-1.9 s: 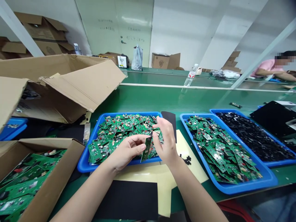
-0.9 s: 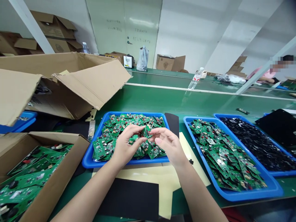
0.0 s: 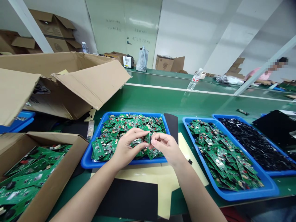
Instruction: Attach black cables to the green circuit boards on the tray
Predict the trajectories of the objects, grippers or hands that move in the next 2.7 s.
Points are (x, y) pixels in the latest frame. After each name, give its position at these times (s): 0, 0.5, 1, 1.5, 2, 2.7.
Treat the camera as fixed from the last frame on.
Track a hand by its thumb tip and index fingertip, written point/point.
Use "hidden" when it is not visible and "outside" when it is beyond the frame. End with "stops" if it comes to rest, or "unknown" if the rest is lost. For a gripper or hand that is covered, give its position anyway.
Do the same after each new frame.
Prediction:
green circuit board: (150, 139) (150, 140) (147, 146) (146, 150) (147, 146) (146, 139)
left hand: (148, 144)/(150, 134) (149, 144)/(152, 137) (150, 142)/(151, 138) (152, 144)/(153, 146) (150, 139)/(151, 137) (152, 143)/(149, 134)
right hand: (151, 141)/(153, 146) (153, 140)/(153, 144) (152, 140)/(148, 132) (153, 139)/(148, 138) (153, 135)/(149, 136) (149, 130)/(148, 128)

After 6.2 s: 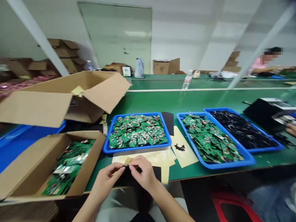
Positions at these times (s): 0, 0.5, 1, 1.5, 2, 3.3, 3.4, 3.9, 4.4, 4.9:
green circuit board: hidden hidden hidden hidden hidden (131, 111) (128, 111) (141, 108) (142, 111) (142, 111)
thin black flat strip: hidden (142, 161) (175, 156) (186, 151) (161, 122) (148, 100) (148, 101) (158, 112) (156, 111) (155, 110)
left hand: (126, 169)/(125, 168) (124, 175)/(127, 163) (135, 175)/(133, 162) (134, 149)/(134, 144) (128, 140)/(131, 134) (134, 97)/(134, 106) (134, 96)/(132, 105) (144, 103)/(145, 112) (144, 106)/(143, 116) (144, 105)/(146, 116)
right hand: (132, 165)/(130, 167) (149, 153)/(149, 155) (207, 149)/(207, 149) (194, 139)/(196, 136) (164, 112)/(164, 106) (152, 106)/(147, 91) (151, 106)/(149, 91) (151, 106)/(147, 103) (151, 107)/(145, 107) (150, 106)/(144, 107)

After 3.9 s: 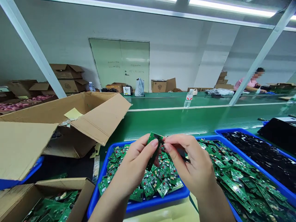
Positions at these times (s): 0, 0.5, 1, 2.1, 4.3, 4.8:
green circuit board: (154, 150) (155, 152) (155, 154) (155, 151) (150, 140) (149, 134)
thin black flat strip: (185, 162) (178, 156) (176, 153) (176, 147) (193, 158) (194, 153)
left hand: (159, 142)/(160, 155) (157, 145)/(157, 162) (158, 144)/(161, 161) (157, 141)/(156, 162) (150, 138)/(156, 152) (150, 138)/(153, 126)
right hand: (169, 148)/(165, 145) (169, 147)/(161, 148) (168, 146)/(159, 148) (166, 140)/(160, 138) unknown

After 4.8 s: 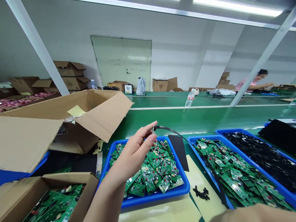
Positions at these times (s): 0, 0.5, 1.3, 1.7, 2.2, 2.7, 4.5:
green circuit board: (153, 131) (156, 138) (162, 145) (164, 146) (167, 147) (168, 147) (151, 135)
thin black flat strip: (197, 150) (192, 157) (183, 174) (196, 198) (172, 146) (173, 145) (173, 123)
left hand: (154, 135)/(156, 124) (157, 144)/(160, 130) (163, 152)/(164, 136) (166, 156)/(167, 142) (167, 154)/(171, 143) (166, 155)/(171, 147) (152, 140)/(155, 129)

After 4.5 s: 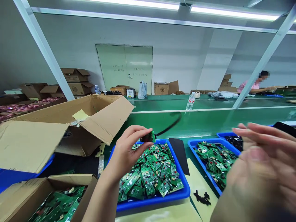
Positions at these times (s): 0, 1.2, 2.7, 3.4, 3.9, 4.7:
green circuit board: (149, 138) (162, 149) (164, 154) (163, 156) (162, 165) (159, 155)
thin black flat strip: (170, 126) (188, 183) (192, 198) (168, 156) (197, 188) (202, 196)
left hand: (150, 142)/(153, 132) (156, 156)/(162, 143) (164, 158)/(177, 147) (162, 157)/(168, 162) (157, 155)/(169, 147) (152, 143)/(156, 139)
right hand: (247, 150)/(272, 144) (172, 152)/(157, 138) (168, 156)/(158, 134) (169, 156)/(152, 140) (169, 153)/(158, 137) (167, 161)/(172, 168)

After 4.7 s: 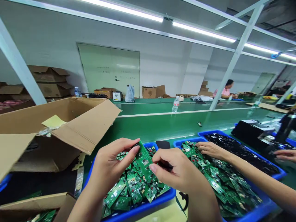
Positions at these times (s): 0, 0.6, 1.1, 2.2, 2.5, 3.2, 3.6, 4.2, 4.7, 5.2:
green circuit board: (144, 162) (182, 147) hidden hidden hidden hidden hidden hidden hidden hidden
green circuit board: hidden hidden hidden hidden (141, 149) (132, 150) (136, 151) (137, 144) (140, 139) (142, 145)
thin black flat strip: (184, 197) hidden hidden (176, 175) (166, 171) (135, 159) (137, 155) (139, 149) (142, 153) (155, 135)
left hand: (137, 149)/(141, 144) (139, 151)/(140, 147) (125, 172)/(126, 163) (134, 160)/(136, 161) (139, 150)/(142, 144) (137, 144)/(142, 143) (145, 149)/(143, 152) (141, 143)/(140, 143) (143, 144)/(145, 144) (147, 149)/(144, 131)
right hand: (152, 167)/(157, 173) (180, 140)/(190, 151) unknown

